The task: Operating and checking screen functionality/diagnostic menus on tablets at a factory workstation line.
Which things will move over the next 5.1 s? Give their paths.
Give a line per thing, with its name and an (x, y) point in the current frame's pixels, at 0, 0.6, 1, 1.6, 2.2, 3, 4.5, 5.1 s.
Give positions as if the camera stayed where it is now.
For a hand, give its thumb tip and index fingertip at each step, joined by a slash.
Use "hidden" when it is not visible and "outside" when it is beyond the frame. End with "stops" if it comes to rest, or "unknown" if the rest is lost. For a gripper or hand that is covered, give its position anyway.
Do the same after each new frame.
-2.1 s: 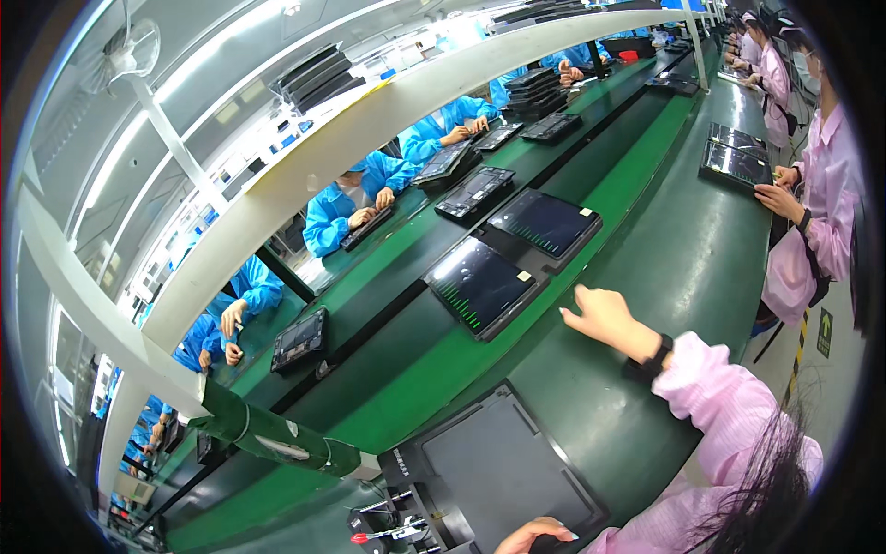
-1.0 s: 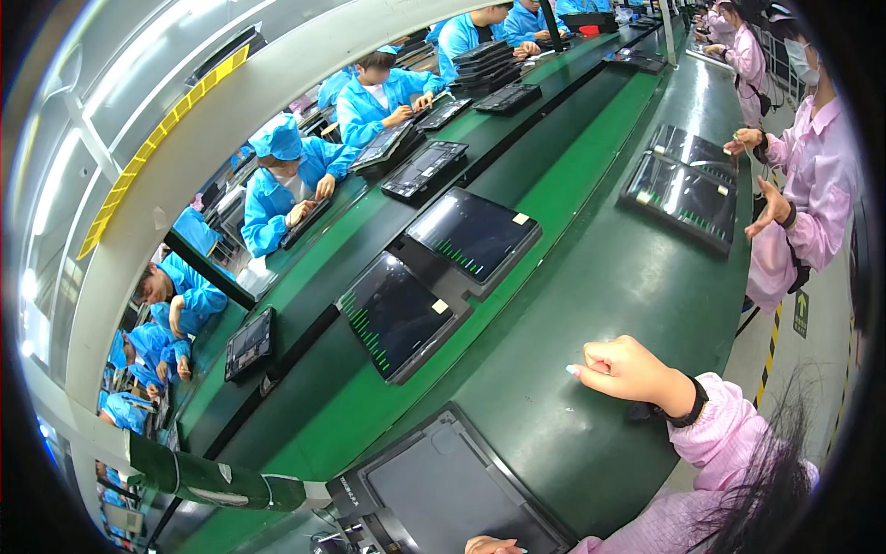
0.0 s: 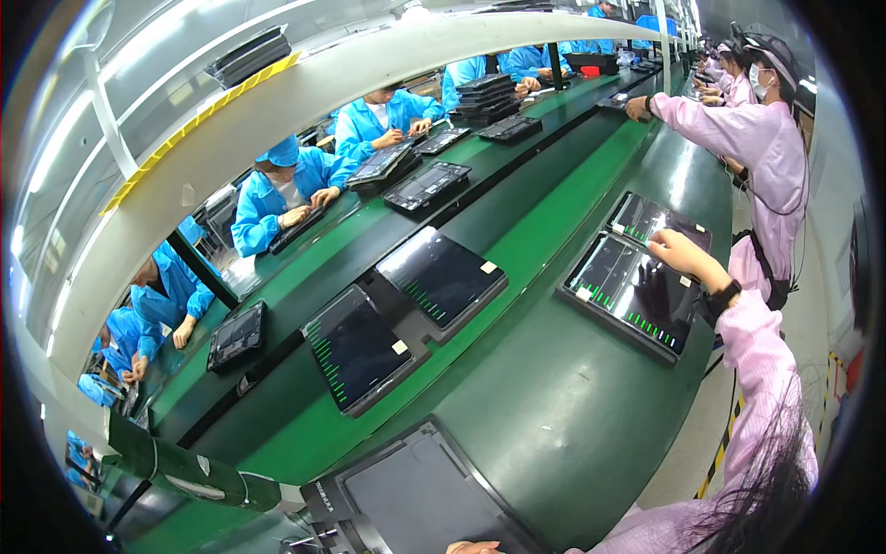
black tablet with green menu bars: (630, 291) (626, 296) (585, 394) (601, 382) (622, 328) (622, 367) (641, 369) (620, 359)
black tablet with green menu bars: (662, 224) (659, 225) (640, 290) (685, 172) stops
dark gray two-tablet tray: (645, 253) (640, 257) (610, 347) (629, 324) stops
red-handled toggle clamp lever: outside outside outside outside outside outside outside (547, 489)
left hand: (485, 551)/(494, 547) (523, 529)/(529, 523) (545, 518)/(550, 513) (591, 496)/(594, 489) (642, 471)/(631, 464) (693, 449)/(688, 441) (535, 549)/outside (563, 457)/(565, 470)
right hand: (650, 245)/(655, 247) (639, 257)/(644, 258) (629, 348)/(614, 353) (646, 347)/(627, 360) (686, 298)/(641, 319) (670, 304)/(630, 344) (666, 324)/(637, 312) (651, 330)/(624, 308)

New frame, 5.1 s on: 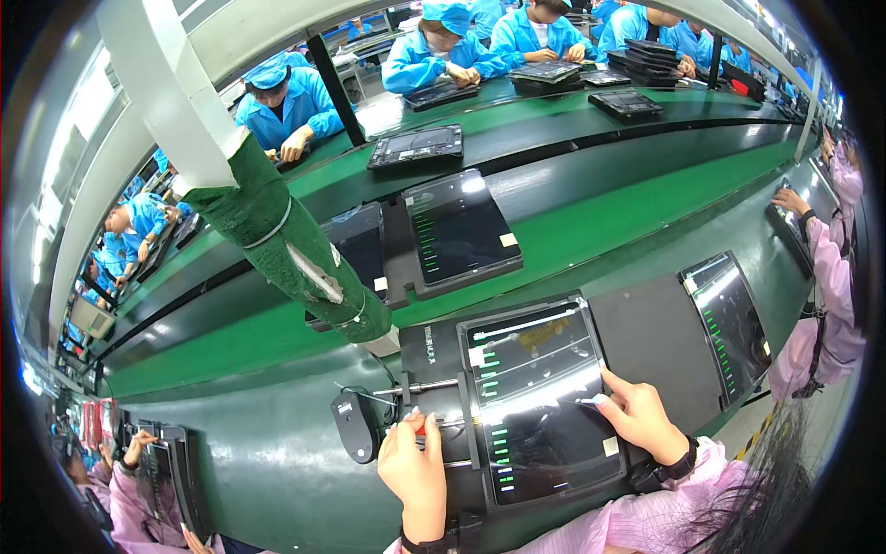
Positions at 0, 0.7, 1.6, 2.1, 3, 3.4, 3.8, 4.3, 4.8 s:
black tablet with green menu bars: (543, 402) (551, 382) (645, 335) stops
black tablet with green menu bars: (727, 321) (727, 321) (727, 321) (727, 321) (664, 303) (563, 356) (555, 356) (560, 341) (547, 387)
red-handled toggle clamp lever: (419, 429) (428, 415) (410, 414) (362, 416) stops
left hand: (429, 420)/(420, 427) (438, 404)/(430, 412) (425, 407)/(410, 401) (352, 409)/(350, 400) (571, 443)/(566, 417) (501, 445)/(514, 447) (576, 447)/(575, 438) (571, 460)/(573, 447) (347, 400)/(345, 387)
right hand: (595, 405)/(602, 366) (592, 416)/(607, 343) (764, 309)/(763, 305) (774, 308)/(759, 311) (736, 323)/(701, 318) (660, 351)/(612, 349) (660, 348)/(598, 353) (651, 356)/(597, 360) (615, 388)/(595, 376)

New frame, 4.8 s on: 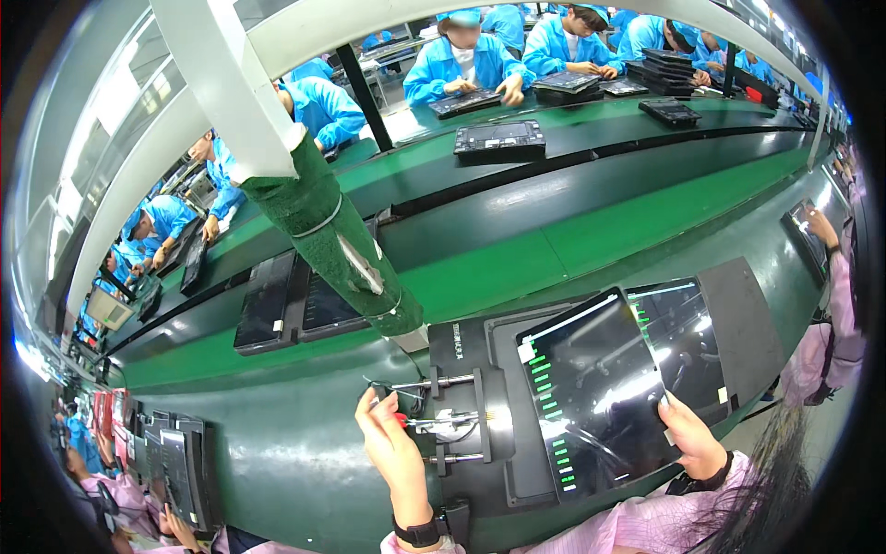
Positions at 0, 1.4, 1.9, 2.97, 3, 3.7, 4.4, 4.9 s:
black tablet with green menu bars: (598, 395) (563, 392) (564, 393) (565, 390) (565, 390) (557, 400) (741, 311) (751, 314)
red-handled toggle clamp lever: (400, 418) (444, 425) (445, 421) (446, 414) (444, 414) (416, 421) hidden hidden
left hand: (387, 405)/(382, 392) (450, 412)/(450, 410) (445, 411)/(450, 413) (461, 415)/(443, 400) (459, 414)/(440, 401) (429, 424)/(408, 387) (543, 439)/(589, 432) (543, 408)/(570, 402)
right hand: (657, 399)/(636, 388) (622, 386)/(632, 392) (619, 390)/(630, 391) (634, 374)/(627, 381) (637, 372)/(628, 379) (618, 457)/(619, 380) (783, 306)/(766, 304) (785, 369)/(792, 362)

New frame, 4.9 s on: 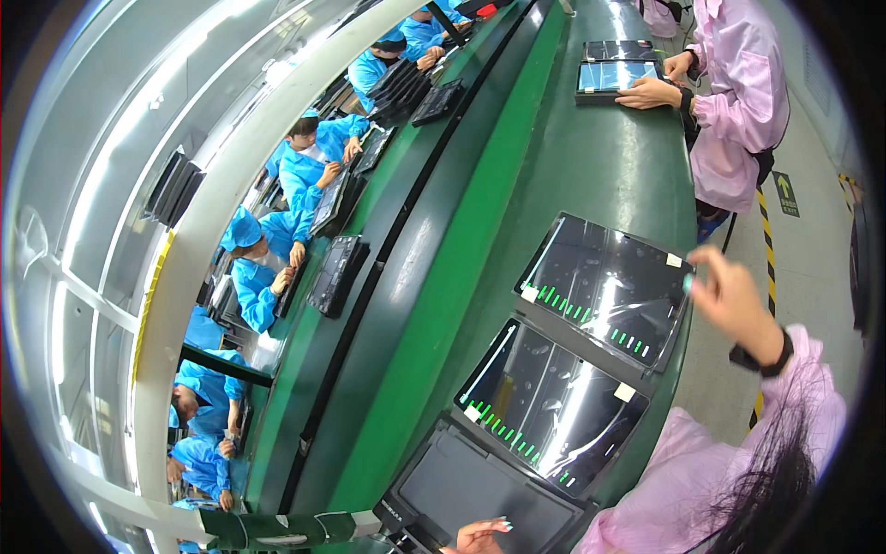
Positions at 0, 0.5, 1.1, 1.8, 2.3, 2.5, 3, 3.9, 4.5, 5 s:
black tablet with green menu bars: (551, 402) (528, 400) (364, 357) stops
black tablet with green menu bars: (606, 288) (588, 286) (395, 275) stops
dark gray two-tablet tray: (581, 348) (556, 346) (380, 317) stops
left hand: (444, 546)/(478, 517) (464, 546)/(495, 525) (504, 524)/(530, 515) (485, 522)/(497, 511) (491, 513)/(497, 496) (489, 513)/(497, 495) (496, 523)/(506, 505) (509, 488)/(515, 471) (519, 477)/(526, 462) unknown
right hand: (694, 289)/(699, 268) (640, 404)/(674, 323) (462, 311)/(482, 294) (506, 352)/(534, 349) (508, 347)/(539, 342) (510, 344)/(540, 339) (517, 334)/(545, 330) (525, 311)/(554, 305) (528, 292)/(555, 288) (534, 273)/(559, 267)

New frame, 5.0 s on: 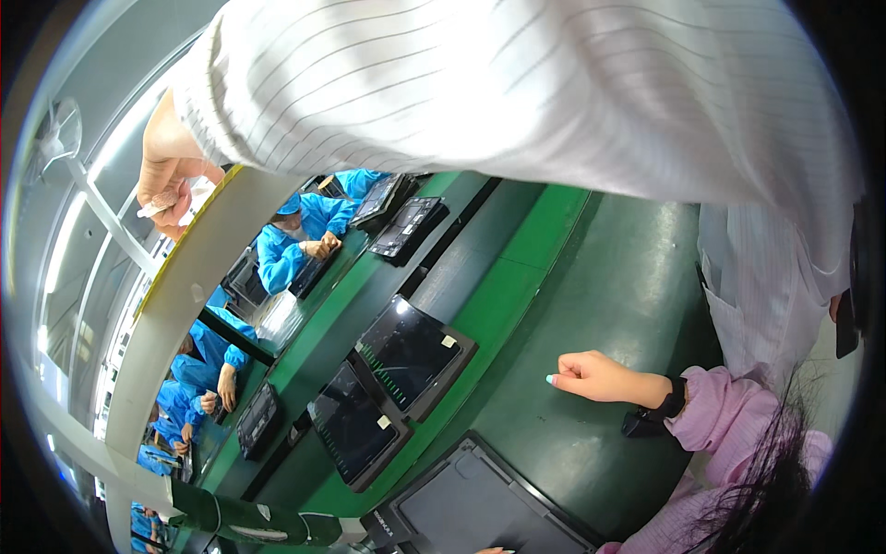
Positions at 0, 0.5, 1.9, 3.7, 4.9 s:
right hand: (551, 379)/(579, 379) (556, 364)/(582, 363) (561, 334)/(585, 333) (557, 325)/(579, 325) unknown

